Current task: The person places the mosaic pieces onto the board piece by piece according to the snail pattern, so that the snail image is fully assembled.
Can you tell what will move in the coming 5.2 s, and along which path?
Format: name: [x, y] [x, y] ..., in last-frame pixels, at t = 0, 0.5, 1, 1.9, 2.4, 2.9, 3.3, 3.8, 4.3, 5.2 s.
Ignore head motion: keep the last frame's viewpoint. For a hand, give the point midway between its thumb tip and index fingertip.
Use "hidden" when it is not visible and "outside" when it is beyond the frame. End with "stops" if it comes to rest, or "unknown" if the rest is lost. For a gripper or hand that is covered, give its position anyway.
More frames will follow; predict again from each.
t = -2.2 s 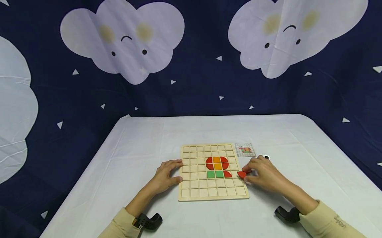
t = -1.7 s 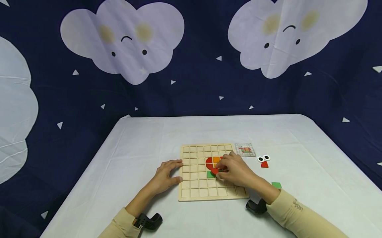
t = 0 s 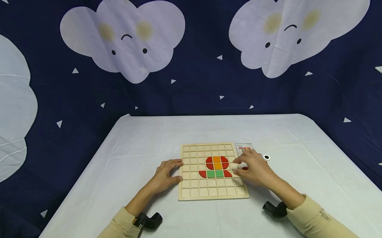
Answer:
green square tile: [277, 186] [277, 186] [277, 186] [275, 185] [255, 175] [225, 170] [209, 166] [202, 166] stops
right hand: [235, 168] [264, 177] [274, 187] [275, 186] [256, 177] [226, 171] [209, 167] [202, 167] [202, 168] [232, 161]

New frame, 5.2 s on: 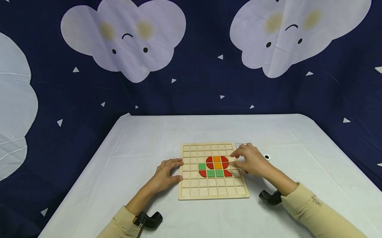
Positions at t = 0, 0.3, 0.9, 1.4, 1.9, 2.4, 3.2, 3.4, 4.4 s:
red quarter-circle tile: [247, 172] [247, 172] [247, 169] [247, 169] [246, 168] [233, 161] [207, 158] [204, 157] [201, 160]
right hand: [233, 161] [244, 162] [247, 170] [247, 172] [246, 170] [232, 163] [205, 160] [202, 160] [200, 161]

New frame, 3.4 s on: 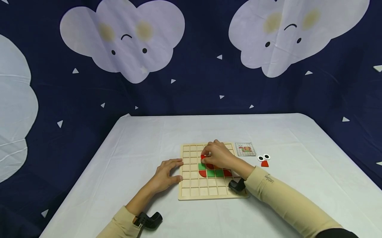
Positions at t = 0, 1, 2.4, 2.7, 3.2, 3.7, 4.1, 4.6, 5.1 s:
red quarter-circle tile: [264, 163] [264, 163] [264, 163] [264, 164] [264, 164] [264, 166] [264, 166] [259, 164] [225, 158]
right hand: [202, 160] [200, 161] [258, 162] [265, 164] [267, 163] [267, 166] [267, 166] [261, 164] [229, 159]

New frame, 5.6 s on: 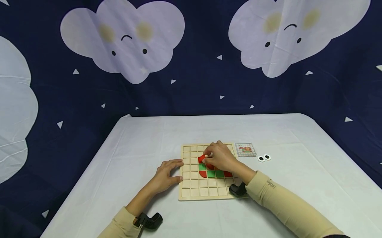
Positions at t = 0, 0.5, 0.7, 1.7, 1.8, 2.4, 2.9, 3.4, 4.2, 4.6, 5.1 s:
red quarter-circle tile: [202, 159] [194, 158] stops
round black-and-white eye tile: [267, 157] [267, 157] [267, 157] [267, 157] [267, 157] [267, 157] [267, 157] [267, 157] [256, 153] [231, 151] [207, 152]
right hand: [204, 159] [195, 159] [195, 160] [210, 153] [217, 152] [259, 151] [268, 156] [268, 158] [258, 153] [232, 153] [207, 153]

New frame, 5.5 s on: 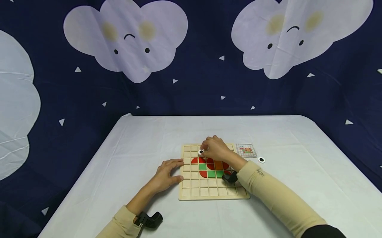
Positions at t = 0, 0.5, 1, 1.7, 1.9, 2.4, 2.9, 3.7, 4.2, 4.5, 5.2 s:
round black-and-white eye tile: [262, 159] [262, 159] [262, 159] [262, 159] [262, 159] [262, 159] [262, 160] [253, 155] [222, 152] [208, 151] [194, 152]
right hand: [201, 153] [201, 154] [206, 151] [245, 149] [251, 152] [261, 158] [263, 160] [254, 155] [223, 153] [209, 153] [195, 154]

